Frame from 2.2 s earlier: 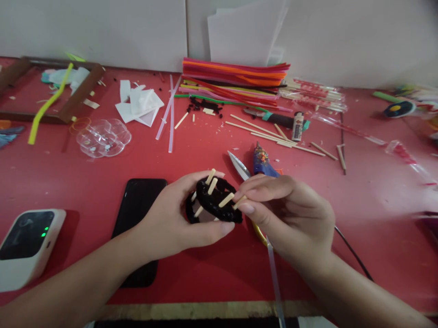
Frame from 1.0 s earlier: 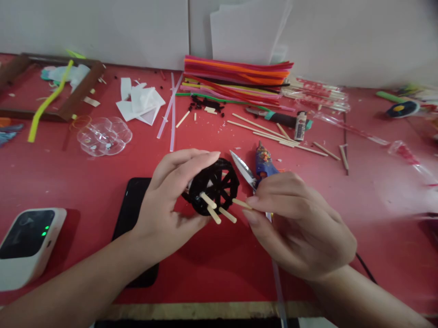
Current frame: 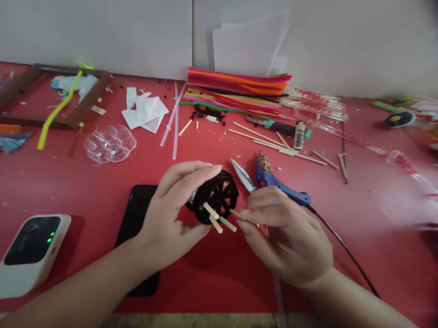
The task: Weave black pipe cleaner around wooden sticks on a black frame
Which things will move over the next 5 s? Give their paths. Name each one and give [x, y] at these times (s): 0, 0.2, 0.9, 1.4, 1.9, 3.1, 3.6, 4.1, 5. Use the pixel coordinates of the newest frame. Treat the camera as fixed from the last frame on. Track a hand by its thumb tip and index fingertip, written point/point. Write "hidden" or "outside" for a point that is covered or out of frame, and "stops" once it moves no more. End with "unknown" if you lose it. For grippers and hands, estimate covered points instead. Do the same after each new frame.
black round frame with wooden pegs: [214, 197] [214, 197] [214, 196] [215, 203] [216, 204] [218, 203] [220, 213] [221, 217] [208, 188]
left hand: [216, 209]/[223, 171] [214, 208]/[223, 171] [217, 206]/[223, 170] [225, 220]/[223, 175] [223, 222]/[222, 178] [233, 225]/[219, 178] [236, 240]/[221, 178] [228, 231]/[228, 190] [205, 181]/[210, 178]
right hand: [241, 218]/[240, 221] [243, 217]/[240, 220] [247, 219]/[242, 220] [248, 220]/[252, 219] [247, 214]/[246, 220] [240, 224]/[260, 183] [246, 227]/[247, 194] [237, 226]/[240, 223] [269, 178]/[264, 169]

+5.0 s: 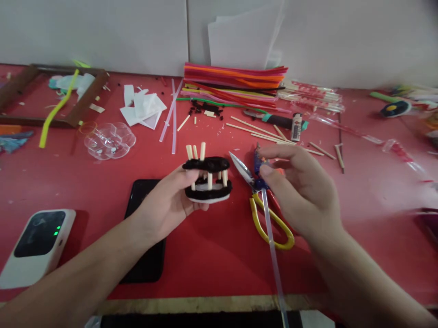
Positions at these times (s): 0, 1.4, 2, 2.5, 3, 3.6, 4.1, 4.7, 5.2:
black round frame with wooden pegs: [207, 179] [202, 165] [199, 161] [199, 162] [199, 162] [198, 161] [187, 156] [186, 153] [193, 154]
blue hot glue gun: [260, 170] [313, 200] [291, 209] [287, 207] [286, 206] [284, 205] [272, 196] [268, 166] [264, 170]
left hand: [204, 171]/[209, 170] [217, 185]/[188, 155] [210, 181]/[185, 147] [210, 182]/[186, 147] [210, 182]/[187, 147] [209, 181]/[184, 146] [204, 173]/[173, 143] [201, 167]/[184, 151] [204, 169]/[187, 151]
right hand: [266, 167]/[262, 159] [273, 212]/[273, 206] [274, 213]/[267, 206] [272, 212]/[268, 210] [274, 215]/[271, 212] [273, 215]/[273, 214] [267, 207]/[266, 202] [271, 184]/[273, 164] [230, 200]/[220, 198]

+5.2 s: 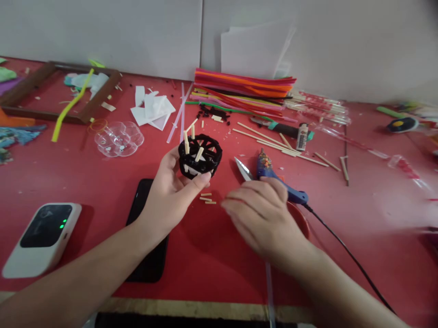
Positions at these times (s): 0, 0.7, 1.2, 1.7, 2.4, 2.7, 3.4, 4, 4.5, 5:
black round frame with wooden pegs: [200, 158] [211, 166] [226, 184] [229, 188] [229, 190] [228, 190] [203, 162] [195, 156] [201, 162] [202, 162]
short wooden peg: [211, 202] [237, 199] [263, 195] [259, 199] [255, 201] [254, 203] [211, 143] [210, 156] [210, 163] [211, 163]
left hand: [210, 173]/[194, 154] [220, 183]/[204, 155] [233, 206]/[223, 169] [233, 212]/[225, 172] [234, 215]/[229, 174] [233, 215]/[228, 173] [208, 165]/[202, 160] [208, 171]/[192, 155] [202, 179]/[185, 155] [187, 184]/[174, 181]
right hand: [234, 205]/[223, 203] [221, 228]/[217, 232] [263, 204]/[272, 201] [263, 203]/[268, 199] [260, 205]/[264, 205] [259, 207]/[264, 207] [284, 186]/[291, 175] [277, 185]/[270, 183] [208, 202]/[211, 201] [212, 201]/[212, 206]

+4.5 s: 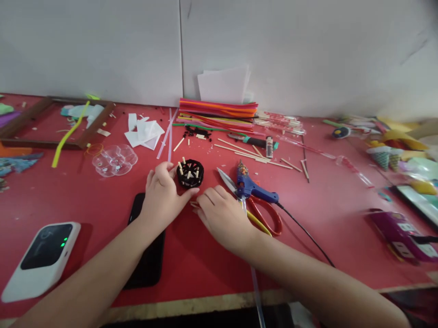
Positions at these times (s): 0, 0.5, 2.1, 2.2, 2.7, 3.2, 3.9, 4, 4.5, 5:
short wooden peg: [194, 202] hidden [217, 206] [215, 207] [217, 209] [215, 207] stops
longer wooden stick: [291, 165] [291, 165] hidden [267, 177] [223, 197] [218, 195] stops
left hand: [192, 189]/[175, 169] [178, 191]/[167, 188] [216, 211]/[218, 205] [218, 211]/[217, 208] [219, 212]/[212, 192] [220, 209]/[208, 194] [218, 207]/[203, 197] [217, 208]/[205, 196] [219, 219]/[204, 200] [221, 216]/[201, 201]
right hand: [198, 208]/[201, 208] [201, 207]/[202, 212] [283, 153]/[274, 156] [257, 182]/[257, 185] [218, 203]/[214, 177] [218, 203]/[213, 174] [209, 214]/[207, 206] [210, 213]/[206, 206] [209, 215]/[202, 204] [213, 222]/[205, 202]

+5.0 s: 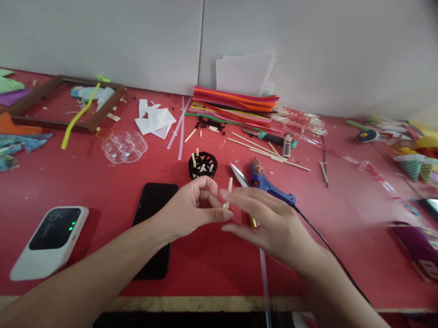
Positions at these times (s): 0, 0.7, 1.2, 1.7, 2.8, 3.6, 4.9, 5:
blue hot glue gun: [261, 179] [305, 193] [328, 202] stops
scissors with yellow and red handles: [244, 183] [244, 183] [262, 199] [290, 233] [285, 266] [280, 261] [279, 255] [278, 252]
short wooden peg: [225, 206] [224, 202] [226, 207] [227, 211] [229, 226] [228, 224] stops
longer wooden stick: [229, 193] [227, 191] [231, 197] [234, 200] [237, 216] [234, 215] stops
left hand: [239, 216]/[214, 197] [236, 208]/[208, 192] [235, 216]/[205, 198] [235, 219]/[207, 199] [238, 243]/[234, 213] [237, 241]/[234, 224] stops
right hand: [228, 221]/[222, 199] [340, 206]/[327, 202] [284, 229]/[279, 218] [277, 245]/[298, 253] [286, 291]/[285, 284] [281, 284]/[286, 283] [289, 285]/[298, 286] unknown

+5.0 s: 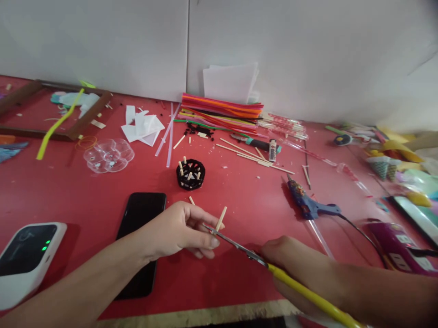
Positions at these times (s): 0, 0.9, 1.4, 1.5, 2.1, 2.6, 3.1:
scissors with yellow and red handles: [263, 258] [258, 250] [254, 247] [253, 246] [248, 243] [251, 236] [259, 224]
short wooden peg: [213, 232] [216, 223] hidden hidden hidden hidden hidden
longer wooden stick: [220, 220] [225, 214] [223, 209] [222, 207] [220, 201] [219, 193] [230, 197]
left hand: [225, 250]/[222, 231] [229, 231]/[218, 212] [201, 207]/[204, 208] [203, 203]/[199, 214] [205, 213]/[198, 230] [205, 208]/[197, 230] [212, 215]/[210, 239]

